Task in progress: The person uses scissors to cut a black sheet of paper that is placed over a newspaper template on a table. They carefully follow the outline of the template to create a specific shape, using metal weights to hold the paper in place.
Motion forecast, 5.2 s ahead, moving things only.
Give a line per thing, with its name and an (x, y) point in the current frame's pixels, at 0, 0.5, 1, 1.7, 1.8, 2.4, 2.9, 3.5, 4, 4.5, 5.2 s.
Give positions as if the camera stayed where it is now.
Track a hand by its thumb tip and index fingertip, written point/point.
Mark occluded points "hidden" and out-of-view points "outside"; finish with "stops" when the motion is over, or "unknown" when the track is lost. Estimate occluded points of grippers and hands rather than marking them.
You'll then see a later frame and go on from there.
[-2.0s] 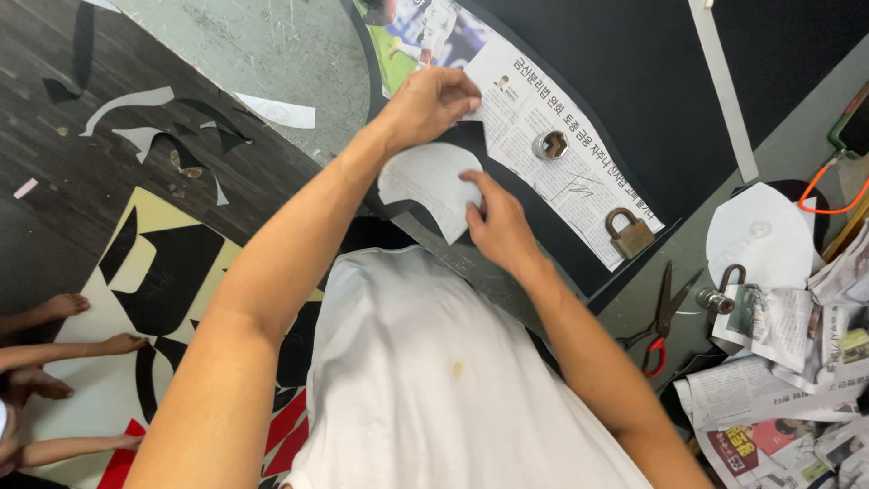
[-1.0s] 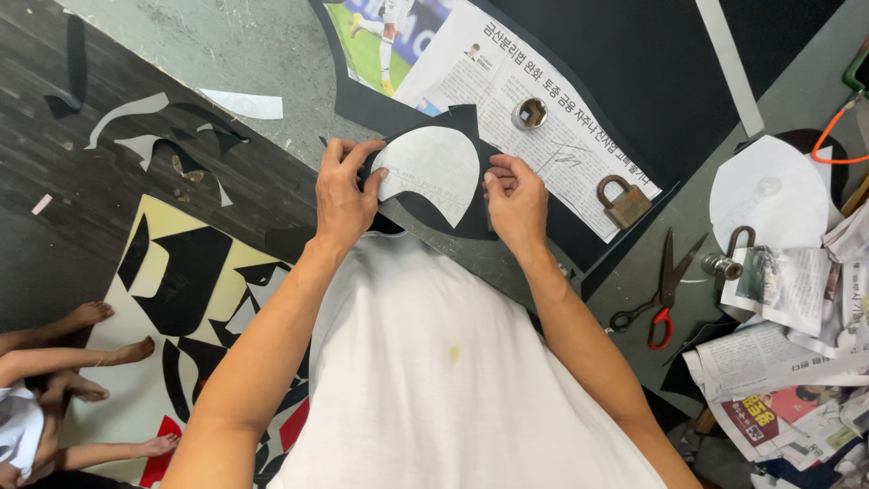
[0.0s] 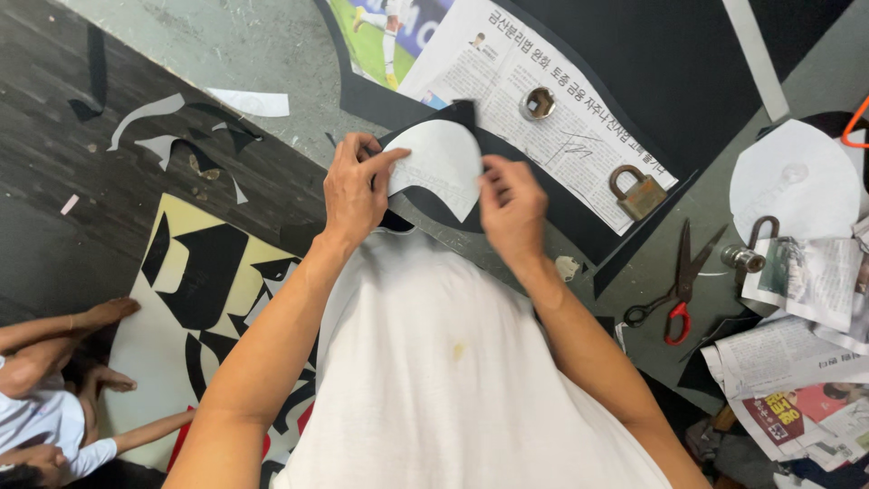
white curved paper template: (437, 160) (435, 159) (446, 188) stops
small triangular black sheet: (443, 170) (445, 167) (441, 172) (463, 194) (465, 193) (466, 208) stops
long newspaper template: (486, 68) (486, 68) (486, 68) (486, 68) (486, 68) (486, 68) (486, 68) (486, 68) (486, 68) (486, 68) outside
shiny silver hex socket: (538, 103) (538, 103) (538, 103) (538, 103) (538, 103) (538, 103) (538, 103) (538, 103) (608, 199) (725, 269) (725, 269)
dark steel socket: hidden hidden hidden outside outside (343, 0) (548, 221) (641, 296) stops
brass padlock: (639, 194) (639, 194) (639, 194) (639, 194) (639, 194) (643, 220) (639, 252) (693, 321) (681, 308) stops
red-handled scissors: (682, 288) (682, 288) (682, 288) (667, 296) stops
left hand: (389, 172)/(401, 152) (384, 163)/(380, 135) (375, 151)/(374, 130) (405, 145)/(408, 126) (407, 152)/(411, 133) (346, 30)/outside (535, 238)/(558, 205) (656, 277)/(697, 254) (615, 217)/(656, 189) (636, 242)/(643, 202) outside
right hand: (481, 182)/(485, 161) (493, 196)/(498, 187) (500, 207)/(504, 197) (663, 315)/(674, 312) (658, 317)/(670, 313) (642, 241)/(673, 223) (619, 258)/(658, 250) (682, 315)/(704, 307) unknown

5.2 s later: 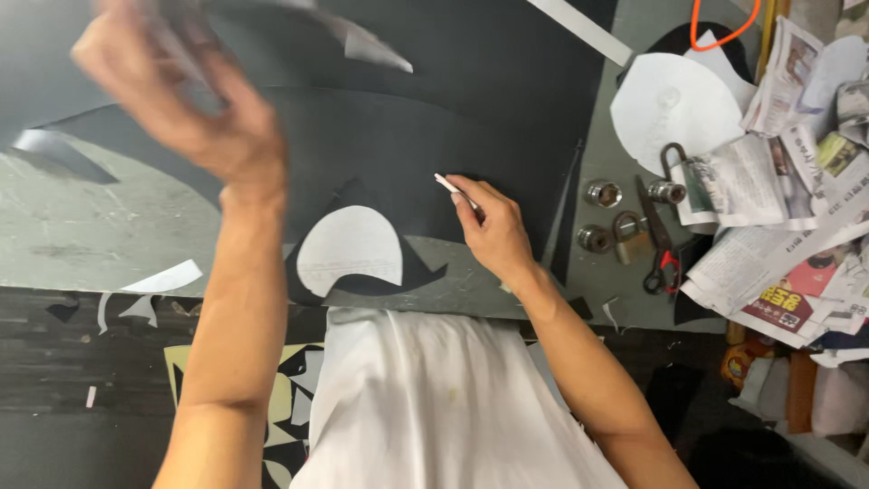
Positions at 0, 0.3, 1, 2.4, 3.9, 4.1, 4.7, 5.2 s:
long newspaper template: (244, 20) (340, 53) (342, 67) outside hidden hidden hidden hidden
white marking pencil: (455, 190) (424, 163) (438, 163) outside (637, 28) outside outside (508, 121)
long curved black sheet piece: (360, 156) (360, 156) (360, 156) (360, 156) (360, 156) (337, 73) hidden hidden
long-shackle steel padlock: hidden hidden hidden hidden (630, 48) (606, 27) (600, 8) outside
left hand: (229, 62)/(173, 16) (394, 123)/(429, 83) (394, 131)/(396, 102) outside (243, 188)/(228, 171) (189, 96)/(126, 48) unknown
right hand: (456, 196)/(451, 175) (431, 181)/(424, 158) (441, 184)/(432, 165) outside (596, 87)/(614, 46) (583, 75)/(604, 19) (593, 48)/outside (488, 153)/(495, 123)

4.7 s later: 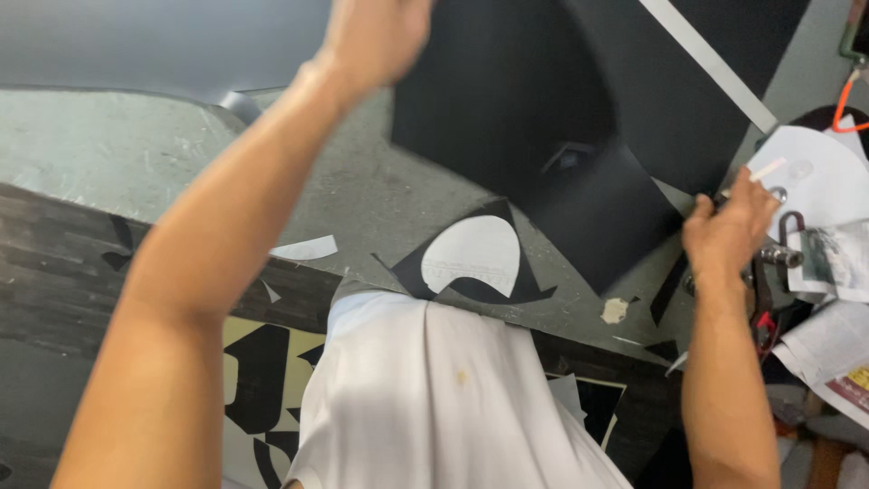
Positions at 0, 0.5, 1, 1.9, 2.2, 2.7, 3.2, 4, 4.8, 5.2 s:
white curved paper template: (472, 251) (472, 251) (472, 251) (471, 221) (487, 225) (470, 229) (446, 226) (449, 220) (466, 226) (466, 226)
small triangular black sheet: (475, 258) (475, 258) (492, 242) (473, 224) (488, 229) (467, 236) (444, 233) (447, 224) (464, 232) (464, 232)
shiny silver hex socket: (757, 255) (757, 255) (757, 255) (512, 225) (505, 229) stops
dark steel socket: (777, 308) (777, 308) (715, 288) (564, 256) (505, 243) (475, 250) stops
red-handled scissors: (763, 302) (763, 302) (763, 302) (763, 302) (763, 302) (763, 302) (733, 313) (490, 363) (445, 330) (450, 328)
white marking pencil: (764, 171) (632, 243) (756, 277) (513, 197) (551, 192) (650, 233) stops
long-shackle steel padlock: (740, 200) (695, 229) stops
right hand: (705, 202)/(744, 175) (599, 261)/(613, 240) (700, 278)/(749, 265) (489, 251)/(493, 217) (508, 248)/(528, 204) (701, 292)/(719, 278) (679, 369)/(718, 342) (434, 410)/(444, 384) (393, 362)/(409, 349) (397, 356)/(415, 347)

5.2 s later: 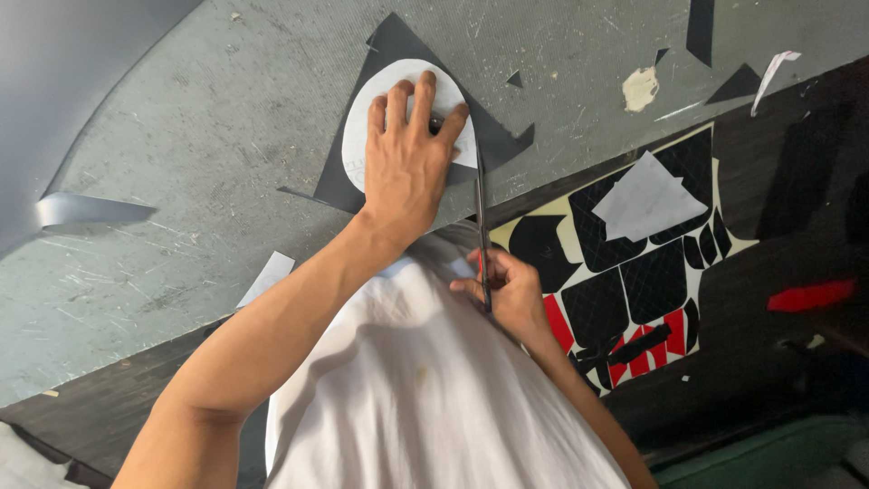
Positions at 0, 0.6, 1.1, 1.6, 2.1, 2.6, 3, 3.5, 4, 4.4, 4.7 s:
red-handled scissors: (482, 231) (488, 224) (496, 213) (497, 199) (499, 187) (471, 166) (454, 156) (418, 148) (434, 176) (484, 223) (487, 229)
left hand: (451, 152)/(461, 106) (448, 159)/(438, 91) (449, 159)/(434, 87) (450, 163)/(430, 86) (455, 157)/(426, 80) (458, 149)/(431, 72) (462, 147)/(427, 67) (462, 146)/(421, 66) (415, 178)/(356, 141) (448, 190)/(435, 170) (456, 176)/(433, 161)
right hand: (453, 286)/(467, 261) (465, 272)/(481, 249) (477, 261)/(492, 238) (490, 248)/(505, 222) (516, 232)/(528, 204) (533, 213)/(544, 183) (551, 196)/(561, 163) (568, 168)/(574, 133) (609, 196)/(601, 169) (618, 250)/(604, 220) (609, 261)/(597, 226)

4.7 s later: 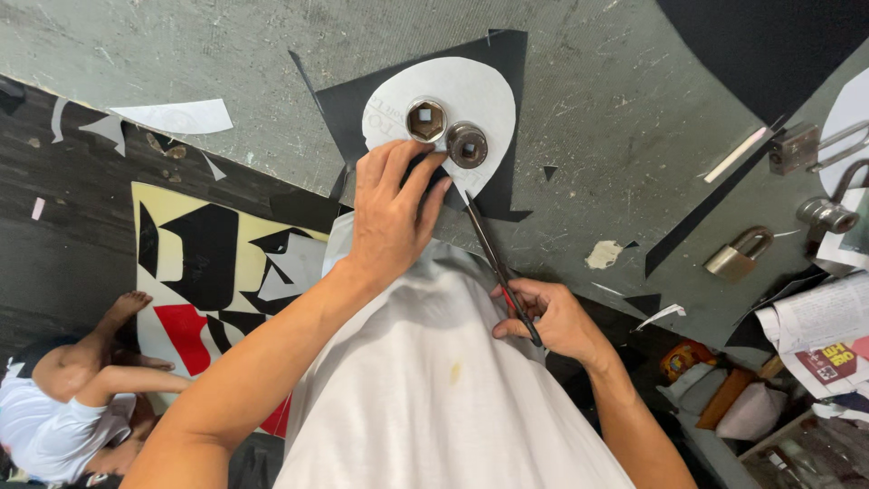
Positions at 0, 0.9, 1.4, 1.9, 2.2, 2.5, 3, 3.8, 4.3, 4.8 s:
red-handled scissors: (497, 266) (494, 261) (489, 254) (489, 240) (491, 225) (502, 202) (527, 164) (541, 132) (541, 108) (533, 94)
left hand: (443, 184)/(440, 155) (438, 201)/(453, 171) (441, 201)/(438, 159) (437, 201)/(410, 144) (440, 198)/(414, 142) (448, 187)/(411, 122) (464, 174)/(421, 102) (465, 147)/(423, 101) (467, 149)/(419, 93) (467, 151)/(402, 89)
right hand: (493, 335)/(493, 299) (490, 328)/(495, 297) (484, 317)/(489, 287) (487, 302)/(492, 275) (500, 291)/(501, 262) (516, 271)/(518, 246) (559, 227)/(556, 206) (596, 182)/(583, 165) (606, 150)/(591, 132) (592, 137)/(583, 113)

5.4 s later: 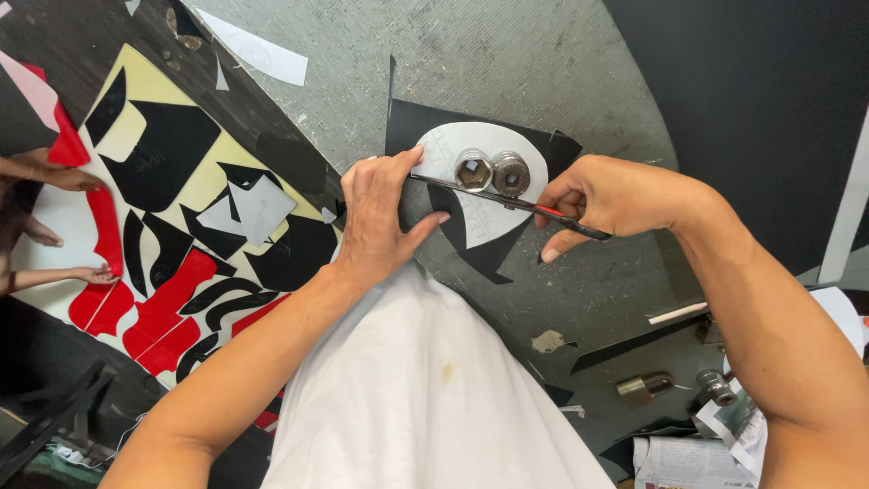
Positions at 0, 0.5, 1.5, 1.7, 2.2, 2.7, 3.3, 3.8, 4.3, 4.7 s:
small triangular black sheet: (482, 166) (482, 166) (482, 186) (477, 188) (470, 190) (453, 196) (428, 191) (427, 186) (425, 191) (418, 194)
red-handled scissors: (513, 204) (507, 202) (432, 269) (422, 271) (400, 266) (363, 256) (308, 239) (338, 242) (377, 244) (330, 237)
left hand: (443, 220)/(415, 150) (440, 221)/(414, 149) (396, 186)/(420, 161) (392, 187)/(416, 161) (379, 190)/(406, 163) (358, 189)/(385, 167) (324, 177)/(353, 158) (330, 176)/(354, 152) (333, 177)/(359, 155) (320, 163)/(351, 147)
right hand: (541, 263)/(544, 239) (534, 264)/(541, 236) (411, 321)/(422, 298) (397, 319)/(411, 299) (371, 312)/(386, 294) (321, 305)/(336, 283) (247, 271)/(272, 257) (300, 296)/(314, 273) (354, 301)/(370, 278) (283, 290)/(301, 269)

